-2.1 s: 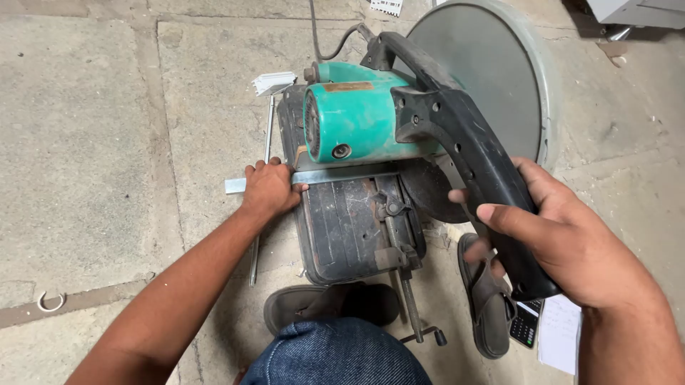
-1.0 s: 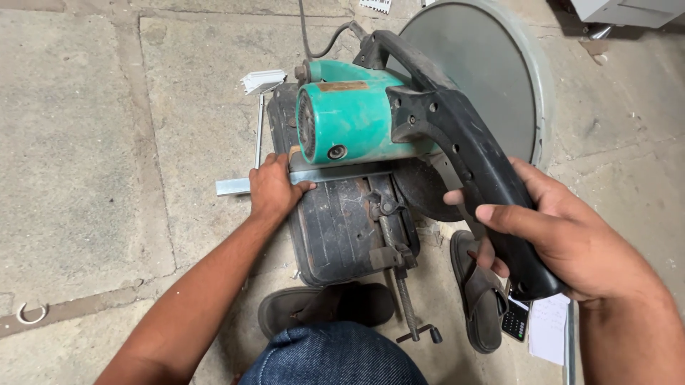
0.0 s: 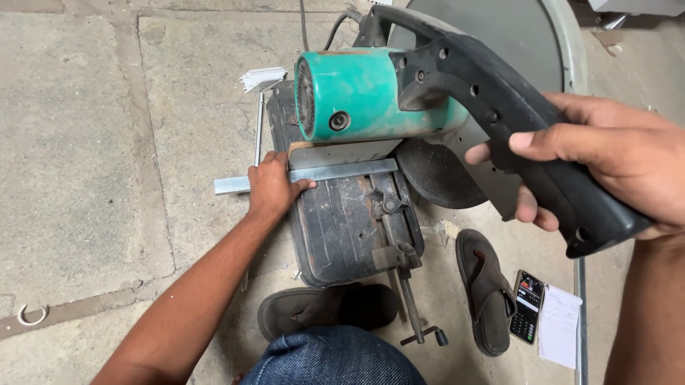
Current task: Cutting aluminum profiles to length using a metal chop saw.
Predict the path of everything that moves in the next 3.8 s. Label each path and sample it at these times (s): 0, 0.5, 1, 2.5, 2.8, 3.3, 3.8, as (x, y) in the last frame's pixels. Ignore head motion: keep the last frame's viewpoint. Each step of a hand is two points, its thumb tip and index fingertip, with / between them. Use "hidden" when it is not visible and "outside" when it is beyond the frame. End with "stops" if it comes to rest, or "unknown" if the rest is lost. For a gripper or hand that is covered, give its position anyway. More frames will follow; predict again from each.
teal chop saw with black handle: (417, 86) (413, 91) (409, 114) (395, 124) stops
right hand: (525, 142)/(497, 124) (521, 152)/(491, 124) (490, 206)/(475, 191) (482, 212)/(470, 187) (483, 214)/(471, 192) (483, 216)/(472, 185) (477, 222)/(466, 188)

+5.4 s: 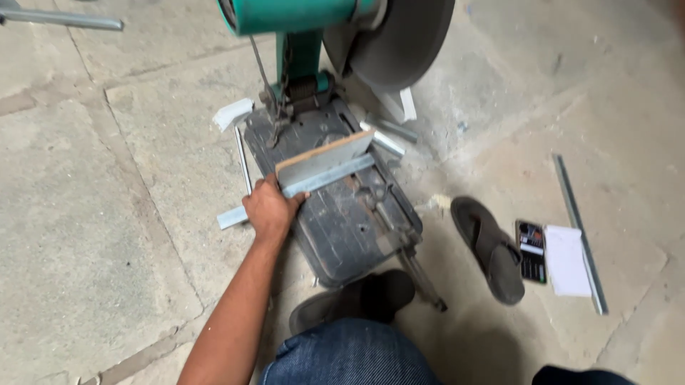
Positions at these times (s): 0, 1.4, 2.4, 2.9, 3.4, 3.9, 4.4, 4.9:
teal chop saw with black handle: (337, 16) (517, 61) stops
silver metal channel profile: (300, 188) (535, 263) (551, 176) (556, 176) (558, 183) (571, 198) (548, 206) (541, 200)
left hand: (307, 197)/(277, 182) (518, 261)/(516, 296) (520, 175)/(532, 178) (536, 159)/(535, 163) (558, 157)/(547, 170) (553, 155)/(531, 167) (530, 161)/(528, 168) (516, 154)/(519, 161)
right hand: (448, 81)/(427, 94) outside (561, 183)/(570, 170) (565, 183)/(570, 167) (558, 162)/(538, 179) (574, 183)/(566, 206) (554, 189)/(542, 205) (550, 183)/(530, 195)

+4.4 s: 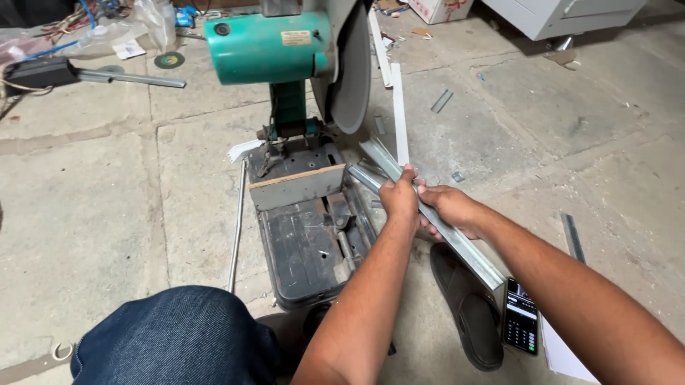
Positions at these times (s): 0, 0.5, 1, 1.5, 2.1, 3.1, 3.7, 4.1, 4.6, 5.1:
silver metal channel profile: (427, 210) (416, 202) (414, 201) (413, 204) (414, 204) (420, 217) (443, 214) (441, 174) (433, 182) (423, 192)
left hand: (408, 165)/(415, 176) (394, 158)/(401, 167) (394, 156)/(401, 168) (395, 158)/(400, 166) (396, 160)/(400, 162) (415, 181)/(417, 191) (430, 177)/(442, 184) (423, 136)/(423, 143) (419, 146)/(415, 152) (408, 155)/(401, 163)
right hand: (420, 188)/(415, 206) (405, 178)/(397, 193) (402, 178)/(396, 190) (401, 176)/(395, 192) (400, 174)/(394, 192) (422, 214)/(415, 205) (438, 228)/(457, 216) (431, 185)/(445, 167) (426, 195)/(436, 177) (412, 205)/(423, 189)

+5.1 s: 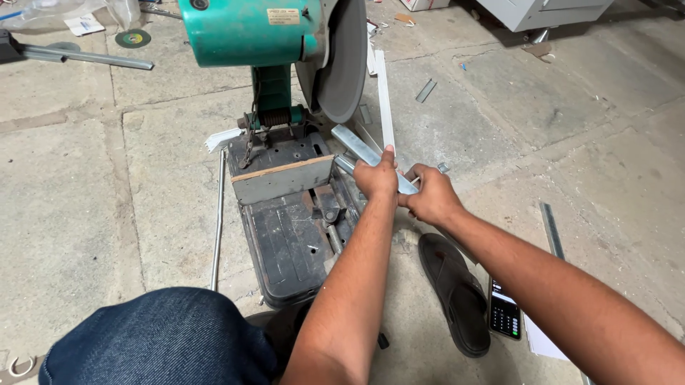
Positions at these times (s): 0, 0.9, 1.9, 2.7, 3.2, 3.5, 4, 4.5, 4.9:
silver metal channel profile: (407, 187) (436, 168) (427, 209) (413, 200) (410, 208) (395, 202) (390, 192) (380, 173) (380, 172)
left hand: (391, 148)/(383, 156) (416, 166)/(430, 171) (396, 236)/(386, 225) outside outside (391, 167)/(372, 192) (368, 158)/(364, 175) (359, 136)/(355, 150) (358, 135)/(355, 148)
right hand: (396, 202)/(406, 184) (449, 180)/(482, 163) (398, 177)/(413, 173) (386, 180)/(398, 181) (380, 183)/(392, 178) (378, 194)/(375, 186) (367, 182)/(379, 160) (356, 158)/(369, 143) (354, 157)/(368, 143)

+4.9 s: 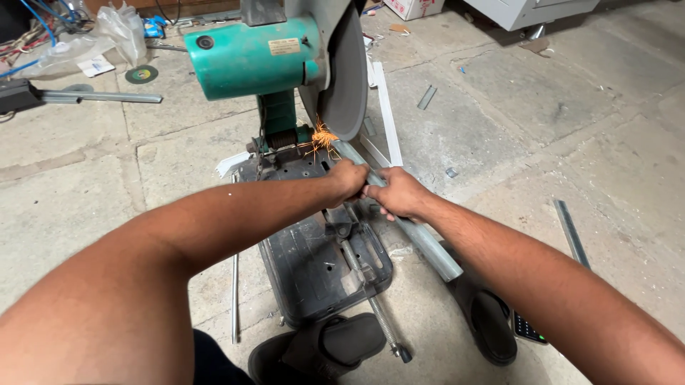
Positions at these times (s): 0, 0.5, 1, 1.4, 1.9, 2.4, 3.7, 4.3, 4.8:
left hand: (366, 165)/(364, 177) (372, 168)/(372, 184) (365, 169)/(366, 183) (363, 169)/(365, 183) (366, 169)/(368, 184) (369, 169)/(371, 185) (369, 169)/(372, 186) (369, 176)/(369, 187) (400, 177)/(396, 194)
right hand: (364, 191)/(377, 173) (367, 194)/(380, 177) (366, 194)/(372, 178) (363, 195)/(369, 182) (362, 195)/(372, 180) (367, 198)/(380, 175) (367, 198)/(380, 174) (372, 203)/(383, 177) (392, 228)/(399, 188)

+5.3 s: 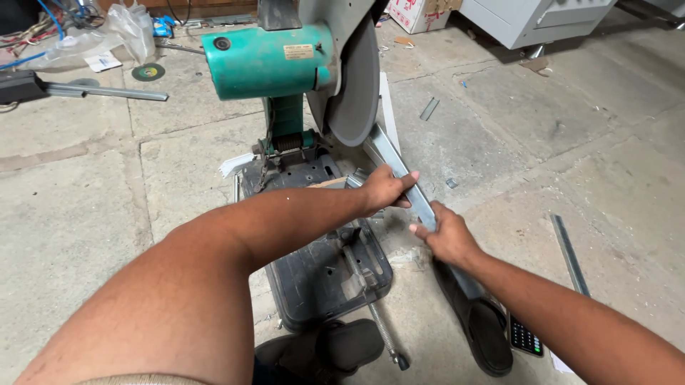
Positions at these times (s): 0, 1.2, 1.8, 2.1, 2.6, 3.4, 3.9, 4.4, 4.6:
silver metal channel profile: (424, 210) (399, 210) (394, 205) (407, 205) (418, 203) (419, 211) (420, 218) (430, 206) (431, 205)
left hand: (417, 172)/(408, 183) (388, 177)/(379, 197) (384, 172)/(376, 192) (395, 163)/(388, 181) (399, 173)/(397, 181) (406, 183)/(401, 189) (404, 192)/(402, 207) (412, 181)/(401, 182) (418, 193)/(406, 190)
right hand: (412, 226)/(422, 211) (386, 218)/(405, 203) (380, 212)/(393, 212) (391, 214)/(409, 194) (418, 221)/(417, 188) (416, 227)/(417, 195) (417, 231)/(423, 214) (426, 215)/(420, 193) (437, 216)/(424, 204)

